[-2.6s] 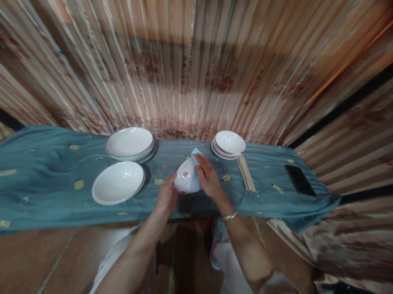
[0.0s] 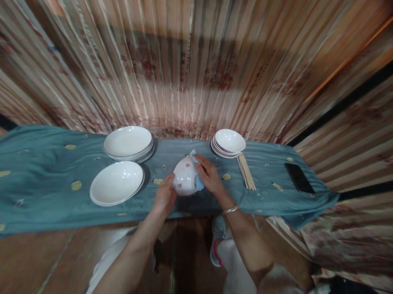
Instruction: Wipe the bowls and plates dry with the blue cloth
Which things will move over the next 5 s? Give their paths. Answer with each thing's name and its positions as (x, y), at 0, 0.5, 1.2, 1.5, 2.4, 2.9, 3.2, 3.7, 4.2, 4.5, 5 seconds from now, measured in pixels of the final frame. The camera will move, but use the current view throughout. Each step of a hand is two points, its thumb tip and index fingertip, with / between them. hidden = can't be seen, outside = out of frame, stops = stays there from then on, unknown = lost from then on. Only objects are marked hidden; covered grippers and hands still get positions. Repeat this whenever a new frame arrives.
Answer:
small white bowl with red pattern: (185, 176) (183, 177) (180, 176) (181, 175) (183, 174) (184, 181) (184, 184) (184, 183) (182, 180) (183, 177) (183, 188)
light blue cloth: (198, 171) (194, 170) (191, 183) (184, 183) (166, 167) (181, 170) (191, 171) (197, 186) (186, 191) (177, 185) (170, 170)
left hand: (177, 173)/(178, 175) (171, 173)/(175, 169) (166, 174)/(172, 169) (166, 174)/(174, 167) (163, 173)/(171, 167) (165, 172)/(177, 166) (165, 173)/(176, 165) (165, 173)/(177, 166) (164, 171)/(179, 165) (165, 171)/(178, 168) (165, 168)/(174, 166)
right hand: (195, 165)/(190, 156) (195, 161)/(189, 158) (188, 188)/(197, 172) (188, 199)/(178, 186) (164, 179)/(162, 176) (177, 162)/(176, 167) (188, 163)/(186, 170) (201, 179)/(198, 173) (186, 209)/(186, 190) (178, 202)/(171, 186) (170, 175)/(168, 173)

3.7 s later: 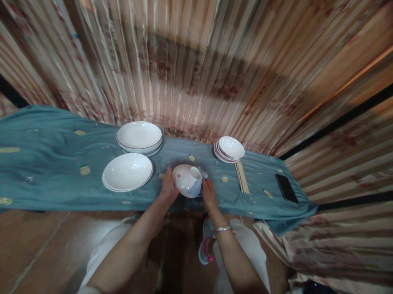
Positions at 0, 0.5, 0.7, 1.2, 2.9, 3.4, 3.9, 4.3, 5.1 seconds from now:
small white bowl with red pattern: (187, 180) (186, 177) (188, 174) (188, 184) hidden hidden (186, 170) (187, 174) (189, 177)
light blue cloth: (198, 185) (190, 187) (183, 180) (177, 166) (194, 187) (187, 178) (186, 178) (196, 185) (192, 159)
right hand: (203, 178)/(199, 173) (188, 203)/(191, 186) (182, 195)/(177, 181) (177, 170)/(174, 169) (189, 200)/(197, 184) (184, 196)/(178, 182) (185, 196)/(176, 184) (194, 191)/(200, 177) (191, 164)/(184, 158)

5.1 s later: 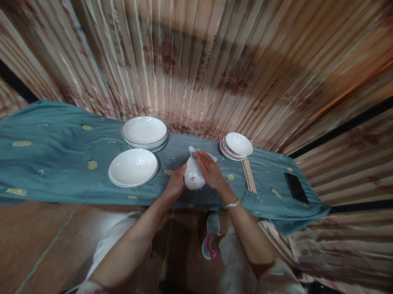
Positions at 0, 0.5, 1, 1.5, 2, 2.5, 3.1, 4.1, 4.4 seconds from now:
small white bowl with red pattern: (194, 173) (196, 173) (196, 172) (195, 171) (196, 166) (194, 175) (195, 173) (198, 166) (200, 165)
light blue cloth: (198, 155) (200, 160) (209, 177) (200, 187) (197, 172) (199, 162) (204, 166) (197, 175) (198, 169)
left hand: (189, 164)/(191, 169) (189, 166)/(189, 173) (187, 164)/(191, 165) (186, 162)/(191, 163) (184, 165)/(188, 166) (186, 160)/(192, 162) (184, 159)/(189, 161) (185, 162)/(196, 162) (183, 158)/(196, 161)
right hand: (196, 161)/(190, 154) (202, 155)/(196, 152) (211, 171)/(206, 168) (191, 198)/(201, 183) (186, 185)/(180, 174) (186, 164)/(181, 158) (199, 152)/(198, 159) (193, 188)/(188, 175) (189, 179)/(184, 168)

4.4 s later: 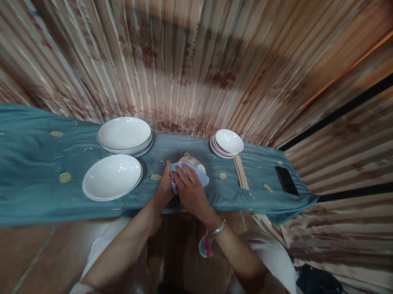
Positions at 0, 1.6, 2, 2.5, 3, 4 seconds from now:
light blue cloth: (187, 173) (199, 185) (194, 178) (189, 179) (188, 167) (198, 179)
left hand: (171, 162)/(185, 163) (175, 164)/(181, 160) (173, 164)/(180, 160) (174, 164)/(182, 163) (180, 164)/(184, 167) (182, 161)/(186, 163)
right hand: (178, 184)/(172, 173) (198, 180)/(202, 168) (185, 194)/(197, 176) (178, 198)/(188, 177) (188, 180)/(188, 164) (205, 165)/(198, 162)

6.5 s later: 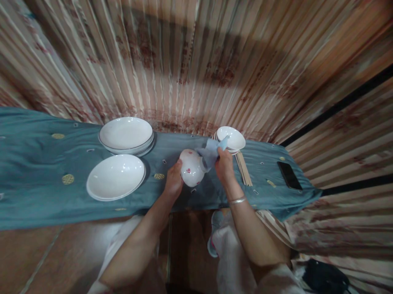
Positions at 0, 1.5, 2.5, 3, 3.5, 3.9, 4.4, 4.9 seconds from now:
light blue cloth: (212, 151) (198, 162) (195, 167) (195, 164) (204, 158) (207, 166) (202, 173) (194, 174)
right hand: (217, 149)/(210, 147) (204, 173)/(200, 160) (203, 178)/(198, 164) (199, 169)/(197, 158) (211, 162)/(206, 158) (209, 172)/(206, 169) (204, 184)/(202, 175) (199, 184)/(196, 171)

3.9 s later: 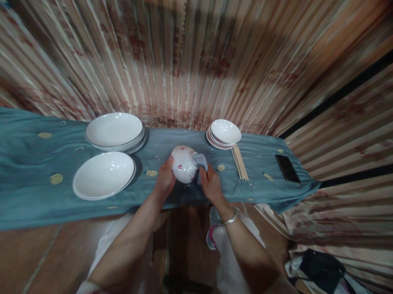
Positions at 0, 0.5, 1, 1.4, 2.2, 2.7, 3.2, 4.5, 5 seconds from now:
small white bowl with red pattern: (184, 164) (184, 164) (185, 161) (183, 163) (185, 165) (185, 164) (194, 159) (228, 139) (228, 128)
light blue cloth: (200, 162) (194, 169) (186, 170) (185, 162) (196, 152) (201, 163) (203, 176) (235, 167) (238, 151)
left hand: (175, 154)/(180, 155) (174, 154)/(179, 156) (175, 155)/(182, 158) (176, 155)/(181, 160) (176, 155)/(182, 155) (178, 154)/(182, 156) (193, 163)/(194, 171) (216, 146)/(209, 135) (219, 131)/(218, 125)
right hand: (202, 168)/(199, 165) (196, 180)/(195, 171) (191, 180)/(188, 167) (188, 165)/(188, 155) (199, 155)/(195, 155) (201, 170)/(200, 164) (207, 170)/(202, 169) (241, 150)/(234, 143) (239, 134)/(237, 129)

